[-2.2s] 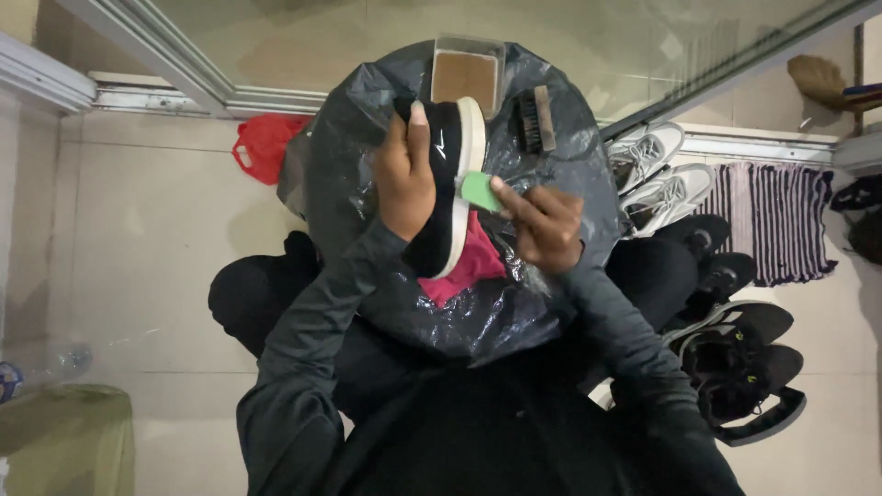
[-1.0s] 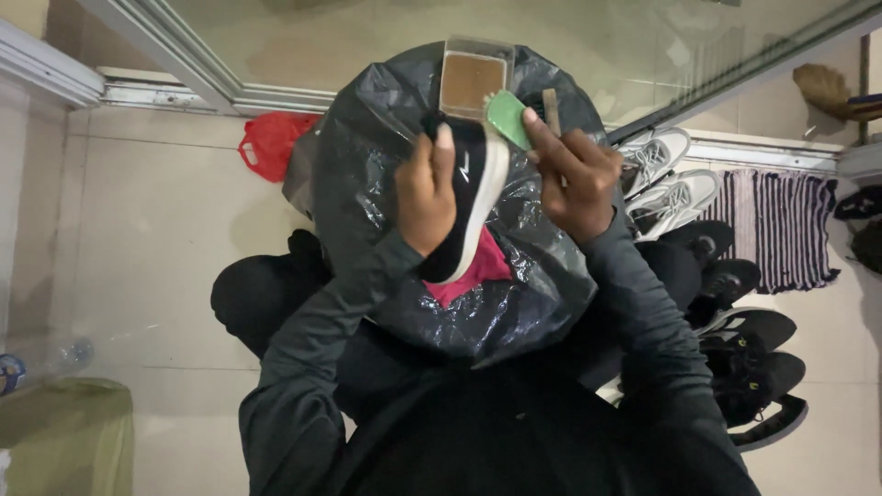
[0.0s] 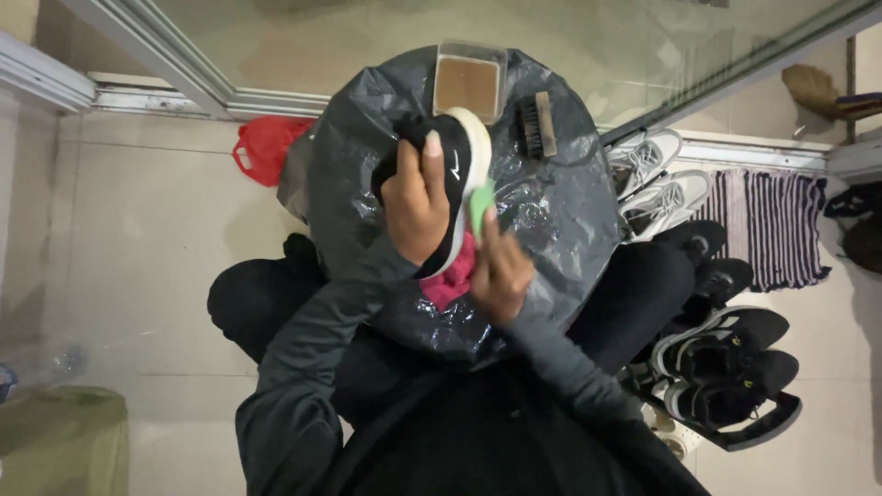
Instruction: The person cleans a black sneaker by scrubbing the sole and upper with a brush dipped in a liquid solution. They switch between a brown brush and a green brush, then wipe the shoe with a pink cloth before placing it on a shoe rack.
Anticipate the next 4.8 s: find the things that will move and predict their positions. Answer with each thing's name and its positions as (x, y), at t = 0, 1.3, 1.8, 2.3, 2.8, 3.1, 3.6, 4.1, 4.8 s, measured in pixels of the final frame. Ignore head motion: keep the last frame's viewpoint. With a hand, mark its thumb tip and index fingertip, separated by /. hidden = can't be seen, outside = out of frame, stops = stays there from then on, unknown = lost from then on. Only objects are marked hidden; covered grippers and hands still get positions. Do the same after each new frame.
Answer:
black strap sneaker with white sole and yellow dot: (444, 186) (461, 188) (461, 204) (466, 194) (477, 151) (490, 161) (481, 141) (477, 127) (466, 95)
green scrub brush: (481, 211) (525, 158) (474, 261) (484, 234) (514, 247) (510, 191) (503, 213) (512, 210) (490, 233)
left hand: (431, 149)/(427, 145) (496, 213)/(477, 210) (429, 147)/(439, 169) (431, 130)/(444, 149) (442, 93)/(444, 78) (460, 98)/(461, 86) (439, 82)/(445, 71) (420, 63)/(426, 45) (378, 18)/(410, 24)
right hand: (483, 241)/(486, 217) (533, 204)/(532, 169) (480, 283)/(478, 265) (491, 262)/(488, 238) (532, 276)/(531, 258) (529, 227)/(527, 203) (517, 239)/(520, 222) (525, 236)/(529, 218) (509, 260)/(502, 243)

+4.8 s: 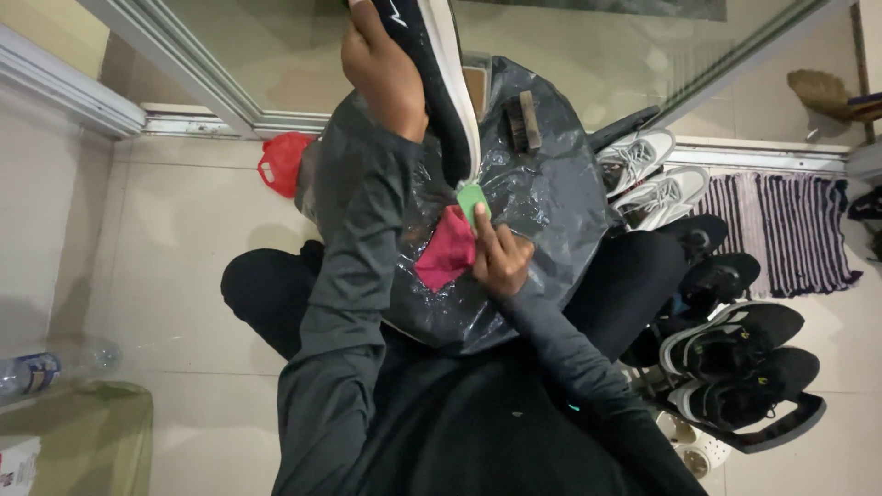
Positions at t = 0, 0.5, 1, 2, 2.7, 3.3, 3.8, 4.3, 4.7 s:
black strap sneaker with white sole and yellow dot: (438, 76) (442, 81) (474, 54) (416, 134) (460, 151) (450, 134) (461, 146) (474, 144) (473, 143)
green scrub brush: (471, 205) (508, 213) (523, 207) (461, 81) (482, 76) (573, 93) (527, 151) (502, 167) (569, 84)
left hand: (356, 10)/(389, 18) (414, 20)/outside (431, 110)/(485, 41) (434, 137)/(377, 81) (416, 153)/(386, 161) (426, 126)/(421, 118) (422, 140)/(420, 138) (435, 132)/(438, 147) (432, 129)/(436, 141)
right hand: (492, 232)/(481, 211) (516, 237)/(516, 209) (532, 230)/(530, 202) (476, 97)/(476, 87) (494, 90)/(485, 71) (577, 128)/(589, 93) (539, 184)/(537, 162) (522, 193)/(514, 174) (585, 128)/(573, 95)

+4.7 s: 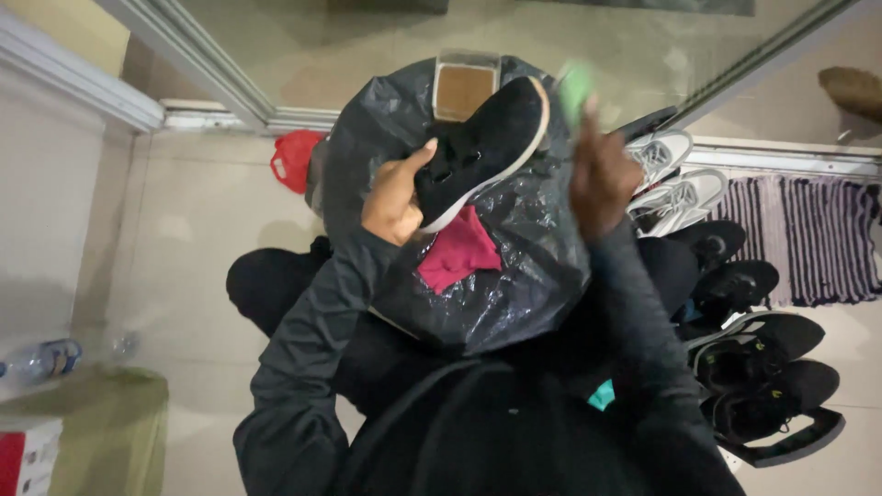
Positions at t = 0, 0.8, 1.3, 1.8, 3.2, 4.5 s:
black strap sneaker with white sole and yellow dot: (477, 152) (401, 136) (391, 141) (393, 146) (391, 161) (477, 147)
green scrub brush: (576, 94) (457, 64) (460, 72) (452, 66) (450, 53) (447, 100)
left hand: (435, 137)/(440, 148) (361, 158)/(376, 141) (351, 163)/(366, 145) (355, 169)/(363, 155) (356, 185)/(357, 171) (501, 270)/(493, 197)
right hand: (591, 139)/(580, 105) (476, 86)/(472, 72) (480, 90)/(479, 82) (472, 91)/(469, 71) (463, 70)/(464, 65) (506, 202)/(518, 170)

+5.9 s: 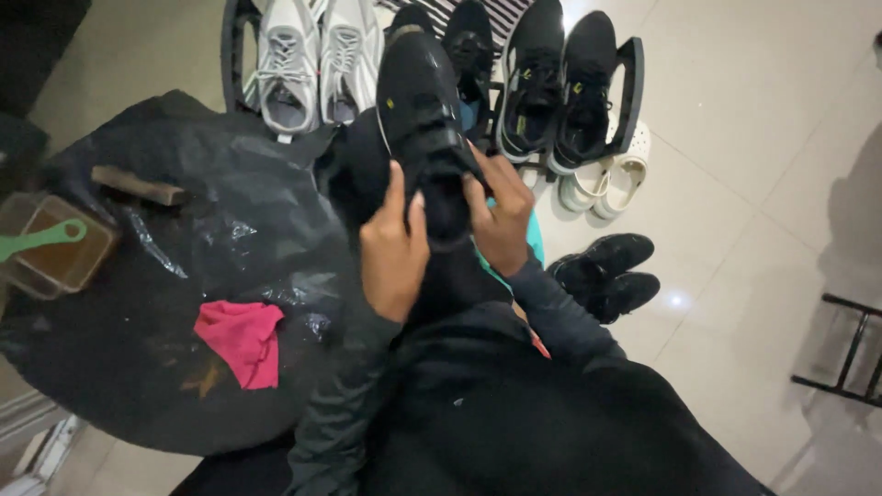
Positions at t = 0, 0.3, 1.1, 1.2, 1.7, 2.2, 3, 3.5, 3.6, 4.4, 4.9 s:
black strap sneaker with white sole and yellow dot: (425, 138) (530, 193) (519, 222) (509, 222) (508, 218) (507, 217) (521, 199) (520, 195) (519, 194) stops
black strap sneaker: hidden hidden hidden hidden hidden hidden hidden hidden hidden (545, 229) (537, 247)
left hand: (418, 202)/(396, 164) (505, 242)/(493, 212) (491, 243)/(488, 224) (483, 243)/(480, 223) (483, 234)/(481, 218) (487, 225)/(483, 213) (513, 201)/(497, 185) (515, 218)/(496, 199) (510, 221)/(498, 210) (542, 223)/(515, 218) (526, 265)/(511, 270)
right hand: (467, 171)/(465, 143) (555, 217)/(551, 198) (522, 185)/(519, 193) (525, 192)/(523, 201) (540, 201)/(537, 207) (546, 225)/(542, 226) (534, 212)/(532, 213) (544, 219)/(539, 216) (557, 225)/(554, 232) (550, 250)/(548, 256) (557, 271)/(564, 262)

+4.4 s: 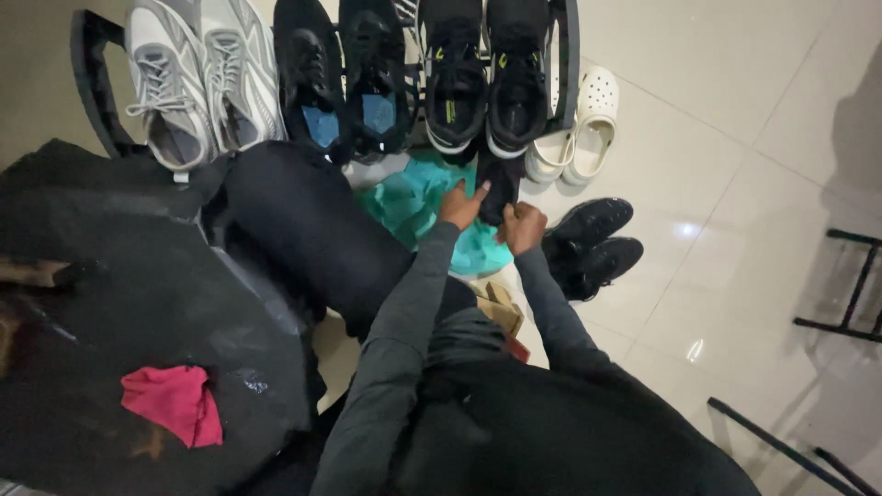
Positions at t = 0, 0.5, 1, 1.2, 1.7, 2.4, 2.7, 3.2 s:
black strap sneaker: (499, 185) (484, 223) (289, 260) (173, 317) (78, 376) (63, 385) (60, 391) (16, 434)
pink cloth: (174, 402) (174, 402) (174, 402) (174, 402) (164, 340) (109, 298) (47, 337) (47, 337)
left hand: (489, 184)/(463, 183) (478, 245)/(467, 251) (283, 324)/(268, 303) (193, 368)/(187, 358) (84, 431)/(83, 421) (75, 428)/(89, 420) (79, 426)/(79, 419) outside
right hand: (510, 206)/(511, 211) (508, 248)/(514, 235) (340, 303)/(344, 288) (230, 353)/(229, 334) (163, 336)/(164, 307) (113, 233)/(111, 227) outside outside

